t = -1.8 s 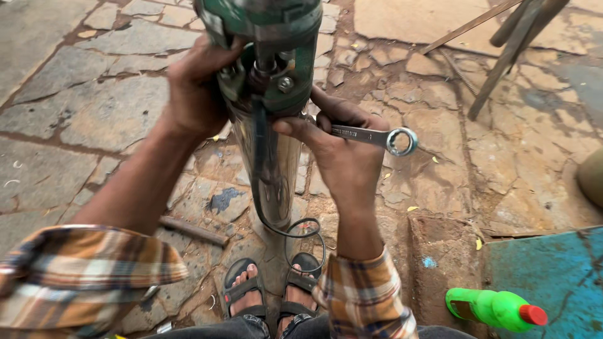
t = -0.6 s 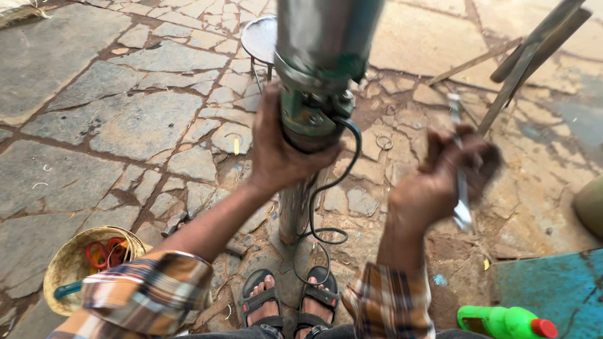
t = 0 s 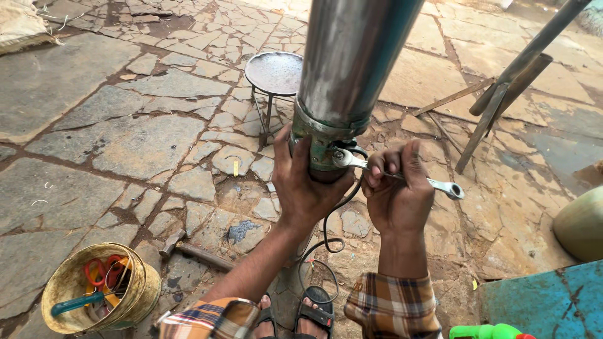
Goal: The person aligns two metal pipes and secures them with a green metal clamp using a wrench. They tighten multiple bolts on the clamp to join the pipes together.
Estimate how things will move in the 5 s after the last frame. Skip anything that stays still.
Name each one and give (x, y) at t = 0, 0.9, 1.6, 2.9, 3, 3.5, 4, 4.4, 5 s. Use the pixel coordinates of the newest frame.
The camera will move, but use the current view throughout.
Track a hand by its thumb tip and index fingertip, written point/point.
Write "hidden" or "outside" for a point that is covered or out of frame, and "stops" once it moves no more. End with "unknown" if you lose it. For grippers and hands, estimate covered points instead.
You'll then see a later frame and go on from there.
steel pipe assembly with green clamp and black cable: (328, 141) (331, 141) (334, 141) (341, 140) (341, 137) (342, 143) (340, 143) (352, 146) (355, 145)
silver combination wrench: (398, 174) (399, 187) (408, 175) (427, 208) (423, 187) (404, 202) (383, 197) (352, 204) (488, 198)
left hand: (350, 167)/(310, 128) (356, 167)/(308, 130) (360, 165)/(317, 134) (363, 148)/(321, 125) (367, 149)/(323, 126) (368, 159)/(320, 127) (363, 157)/(315, 134) (368, 167)/(319, 129) (379, 154)/(328, 124)
right hand: (429, 145)/(400, 169) (441, 179)/(410, 200) (498, 179)/(455, 208) (543, 240)/(481, 277) (530, 197)/(483, 237) (452, 198)/(416, 191) (392, 198)/(373, 206) (346, 174)/(317, 174) (468, 196)/(451, 167)

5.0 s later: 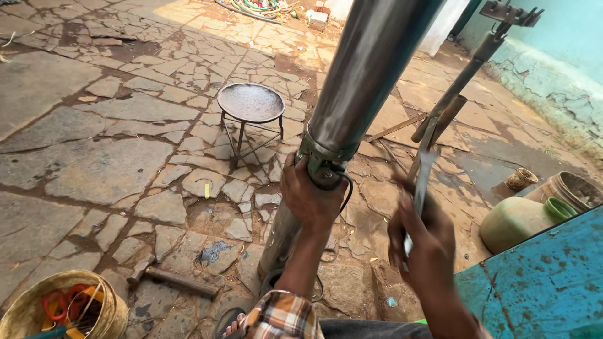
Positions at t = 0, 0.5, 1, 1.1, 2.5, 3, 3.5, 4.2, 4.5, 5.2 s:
steel pipe assembly with green clamp and black cable: (325, 165) (319, 156) (320, 164) (318, 165) (325, 158) (324, 158) (335, 156) (330, 165) (324, 171) (327, 158)
silver combination wrench: (418, 200) (374, 116) (348, 217) (343, 214) (318, 221) (317, 225) (295, 212) (367, 305) (394, 196) (384, 125)
left hand: (343, 172)/(305, 149) (338, 181)/(306, 134) (340, 182)/(303, 153) (341, 187)/(300, 153) (352, 179)/(305, 141) (329, 160)/(304, 145) (322, 150)/(312, 149) (346, 194)/(323, 143) (343, 187)/(301, 162) (340, 199)/(295, 148)
right hand: (405, 198)/(394, 180) (335, 127)/(347, 111) (359, 215)/(334, 214) (352, 208)/(334, 211) (328, 212)/(312, 214) (470, 227)/(381, 208) (283, 217)/(277, 212) (395, 299)/(353, 309) (385, 177)/(393, 163) (363, 137)/(351, 98)

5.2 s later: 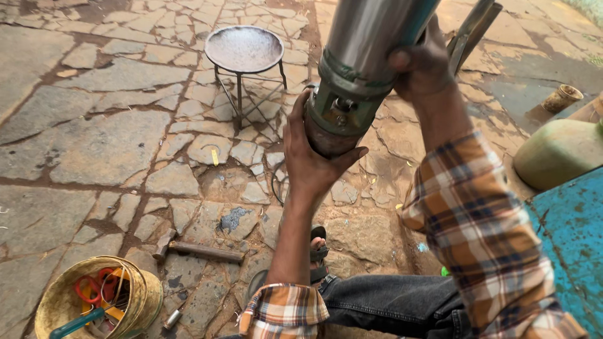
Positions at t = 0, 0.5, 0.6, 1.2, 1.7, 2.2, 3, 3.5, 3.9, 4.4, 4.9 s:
steel pipe assembly with green clamp and black cable: (347, 99) (350, 108) (350, 111) (346, 106) (345, 108) (344, 113) (351, 101) (354, 99) (356, 98) (359, 96) (354, 107)
silver combination wrench: (426, 38) (431, 114) (452, 143) (400, 166) (392, 164) (337, 179) (398, 173) (404, 167) (408, 162) (414, 155) (408, 152)
teal-handled screwdriver: (96, 314) (96, 314) (96, 314) (96, 314) (96, 314) (96, 314) hidden hidden hidden (148, 222) (271, 132)
left hand: (365, 148)/(304, 91) (368, 144)/(305, 101) (365, 144)/(303, 104) (367, 133)/(323, 97) (370, 122)/(322, 105) (368, 131)/(318, 108) (376, 131)/(324, 95) unknown
right hand: (397, 59)/(375, 3) (498, 59)/(483, 84) (562, 114)/(526, 145) (491, 185)/(453, 204) (412, 166)/(389, 175) (345, 173)/(326, 171) (414, 173)/(397, 179) unknown

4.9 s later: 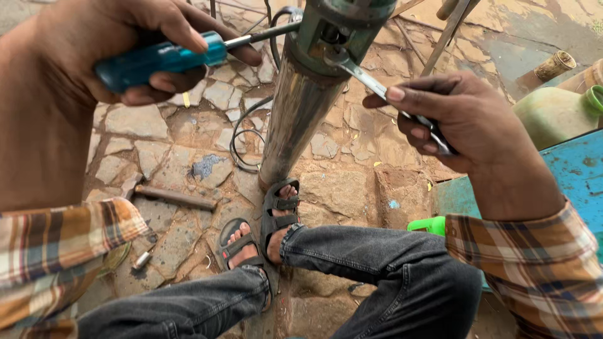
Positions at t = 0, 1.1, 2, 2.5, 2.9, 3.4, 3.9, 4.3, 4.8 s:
steel pipe assembly with green clamp and black cable: (334, 33) (334, 24) (331, 31) (331, 28) (326, 25) (325, 21) (333, 16) (345, 15) (337, 23)
silver combination wrench: (391, 97) (392, 104) (350, 134) (339, 135) (282, 104) (288, 114) outside outside outside
teal-handled screwdriver: (219, 47) outside (212, 24) (213, 20) (205, 16) (214, 18) (215, 79) (189, 33) (213, 28)
left hand: (218, 35)/(250, 59) (208, 16)/(208, 15) (254, 42)/(212, 50) (247, 31)/(191, 54) (257, 24)/(191, 46) (253, 27)/(219, 38) (225, 70)/(206, 112) (194, 34)/(188, 55) (245, 32)/(215, 66)
right hand: (396, 92)/(375, 102) (401, 99)/(383, 109) (351, 116)/(321, 127) (350, 98)/(324, 128) (307, 71)/(278, 81) (306, 88)/(270, 112) outside outside outside

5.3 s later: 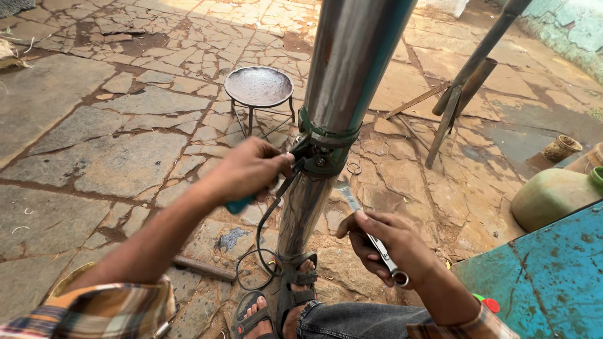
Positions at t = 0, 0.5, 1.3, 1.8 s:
silver combination wrench: (371, 234) (307, 255) (399, 182) hidden
teal-handled screwdriver: (269, 179) (266, 200) (241, 127) (258, 110)
left hand: (294, 159)/(290, 180) (282, 180)/(277, 207) (245, 131)/(246, 127) (277, 119)/(280, 112)
right hand: (369, 213)/(348, 238) (307, 217)/(285, 233) (341, 162)/(360, 154) (321, 100)/(369, 56)

